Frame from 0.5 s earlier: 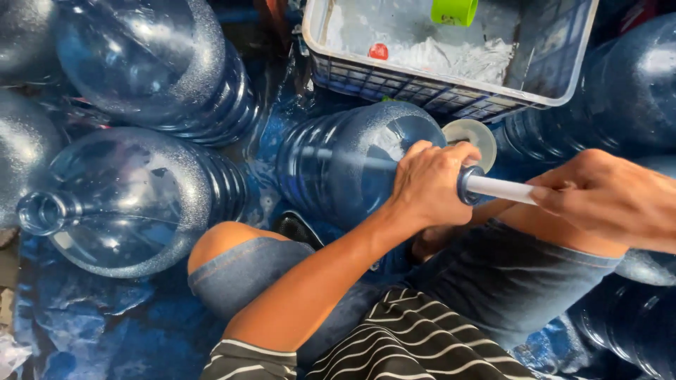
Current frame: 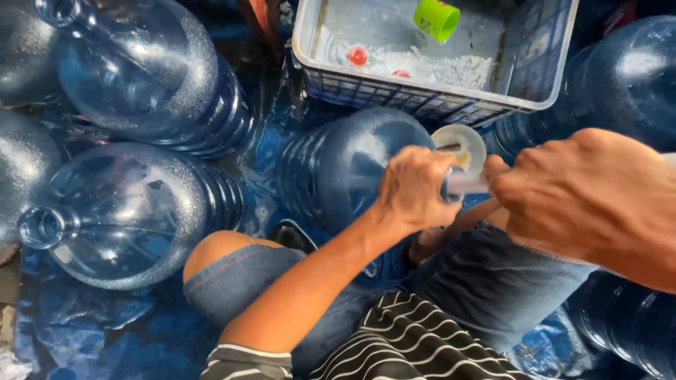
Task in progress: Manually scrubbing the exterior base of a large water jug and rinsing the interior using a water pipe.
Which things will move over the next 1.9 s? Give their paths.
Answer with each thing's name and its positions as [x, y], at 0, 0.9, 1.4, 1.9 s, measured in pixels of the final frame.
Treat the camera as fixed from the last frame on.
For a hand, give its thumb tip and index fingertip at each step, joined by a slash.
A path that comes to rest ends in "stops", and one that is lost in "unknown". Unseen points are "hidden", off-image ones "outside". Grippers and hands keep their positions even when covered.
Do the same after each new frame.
large blue water jug: [359, 169] [352, 183] [344, 166] [349, 148]
white plastic pipe: [502, 182] [475, 189] [478, 199] [480, 206]
left hand: [459, 193]/[447, 181] [442, 194]/[441, 185] [422, 163]/[421, 151] [420, 140]/[416, 114]
right hand: [506, 195]/[522, 176] [517, 184]/[506, 199] unknown

